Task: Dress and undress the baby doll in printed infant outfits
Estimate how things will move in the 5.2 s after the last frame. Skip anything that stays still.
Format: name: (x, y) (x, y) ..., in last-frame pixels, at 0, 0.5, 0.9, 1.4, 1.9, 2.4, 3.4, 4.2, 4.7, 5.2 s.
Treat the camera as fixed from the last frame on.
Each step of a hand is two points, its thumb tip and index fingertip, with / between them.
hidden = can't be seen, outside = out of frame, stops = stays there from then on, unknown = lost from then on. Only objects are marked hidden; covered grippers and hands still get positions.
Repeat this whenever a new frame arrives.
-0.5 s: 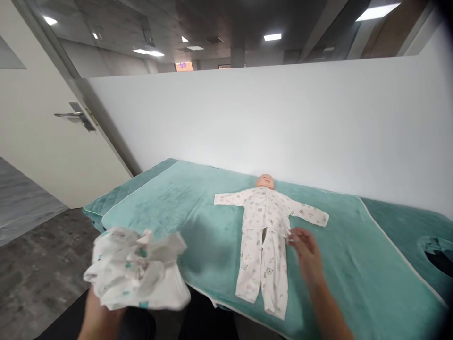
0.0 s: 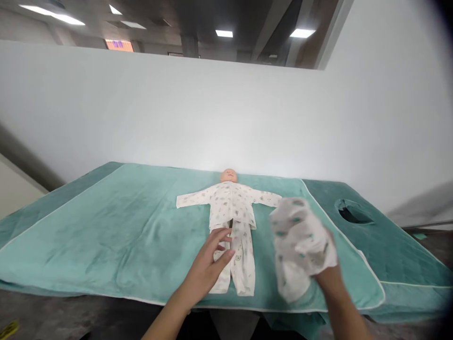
left hand: (231, 248)/(234, 232) (218, 207)/(222, 205) (225, 183)/(229, 182) (224, 186)/(231, 183) (225, 190)/(231, 189) (228, 192)/(232, 191) (229, 198)/(231, 198) (228, 198)/(231, 199) stops

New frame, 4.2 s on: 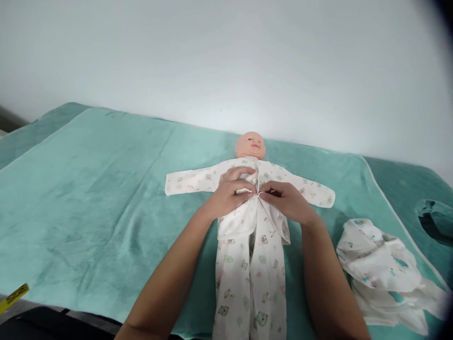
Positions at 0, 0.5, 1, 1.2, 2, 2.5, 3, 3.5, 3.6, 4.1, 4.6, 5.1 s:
baby doll: (251, 191) (251, 191) (251, 191) (251, 191) (248, 182) (255, 191) (252, 192) (258, 196) (258, 195) (253, 193) (258, 195) (245, 190)
pastel animal-print baby shirt: (253, 203) (255, 202) (256, 202) (267, 196) (289, 196) (214, 199) (207, 201) (209, 211) (209, 211) (290, 212) (300, 206) (299, 207)
left hand: (252, 193)/(256, 196) (252, 190)/(254, 194) (253, 190)/(252, 194) (236, 178)/(235, 183) (221, 173)/(222, 162) (201, 176)/(206, 169) (198, 171)/(204, 168) (201, 180)/(200, 158) (203, 182)/(205, 167) (208, 183)/(214, 169) (285, 188)/(286, 169) (275, 183)/(276, 174)
right hand: (262, 194)/(264, 200) (260, 191)/(262, 195) (260, 187)/(266, 193) (280, 188)/(283, 195) (230, 188)/(227, 179) (235, 175)/(233, 164) (211, 184)/(207, 174) (222, 173)/(219, 167) (216, 178)/(213, 171) (305, 180)/(304, 174) (324, 190)/(321, 192) (329, 191)/(326, 193)

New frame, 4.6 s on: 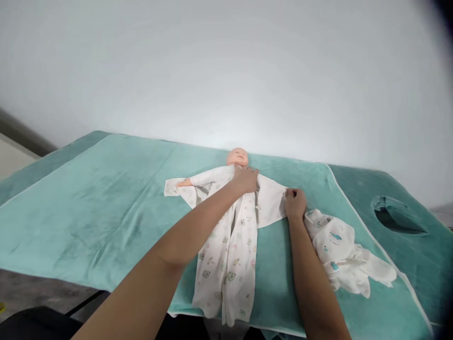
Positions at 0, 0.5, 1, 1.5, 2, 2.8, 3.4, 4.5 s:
baby doll: (236, 194) (227, 191) (224, 196) (225, 206) (207, 228) stops
pastel animal-print baby shirt: (269, 201) (268, 202) (264, 205) (261, 213) (254, 224) stops
pastel animal-print baby pants: (229, 256) (229, 256) (229, 256) (229, 256) (218, 259) (219, 266) (220, 274) outside
left hand: (255, 186)/(257, 173) (249, 184)/(251, 178) (252, 185)/(250, 175) (231, 192)/(231, 178) (212, 197)/(196, 200) (207, 222)/(202, 219) (202, 270)/(208, 238) outside/(217, 330)
right hand: (290, 189)/(289, 192) (294, 190)/(293, 193) (297, 189)/(294, 193) (276, 194)/(274, 191) (237, 197)/(247, 203) (238, 224)/(244, 223) (235, 259)/(239, 244) outside

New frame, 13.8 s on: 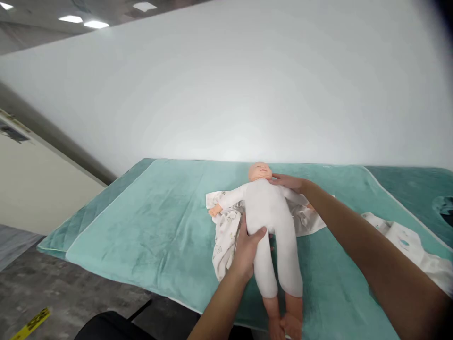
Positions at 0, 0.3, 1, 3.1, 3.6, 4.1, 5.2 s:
baby doll: (268, 210) (235, 198) (177, 188) (183, 186) stops
teal-print white baby top: (407, 247) (407, 247) (407, 247) (407, 247) (407, 247) (407, 263) outside
left hand: (268, 226)/(251, 209) (228, 207)/(223, 192) (168, 194)/(174, 191) unknown
right hand: (270, 180)/(264, 176) (242, 160)/(238, 161) (186, 166)/(191, 160) (289, 219)/(286, 215) unknown

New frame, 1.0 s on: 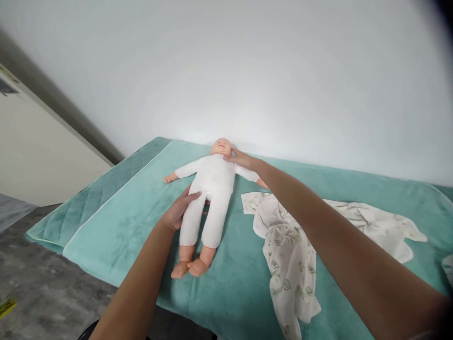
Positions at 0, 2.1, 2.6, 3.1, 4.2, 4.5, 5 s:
baby doll: (213, 184) (223, 183) stops
teal-print white baby top: (448, 268) (448, 268) (448, 268) (425, 281) outside (403, 247) (351, 242)
right hand: (222, 157)/(222, 149) (372, 250)/(363, 242) unknown

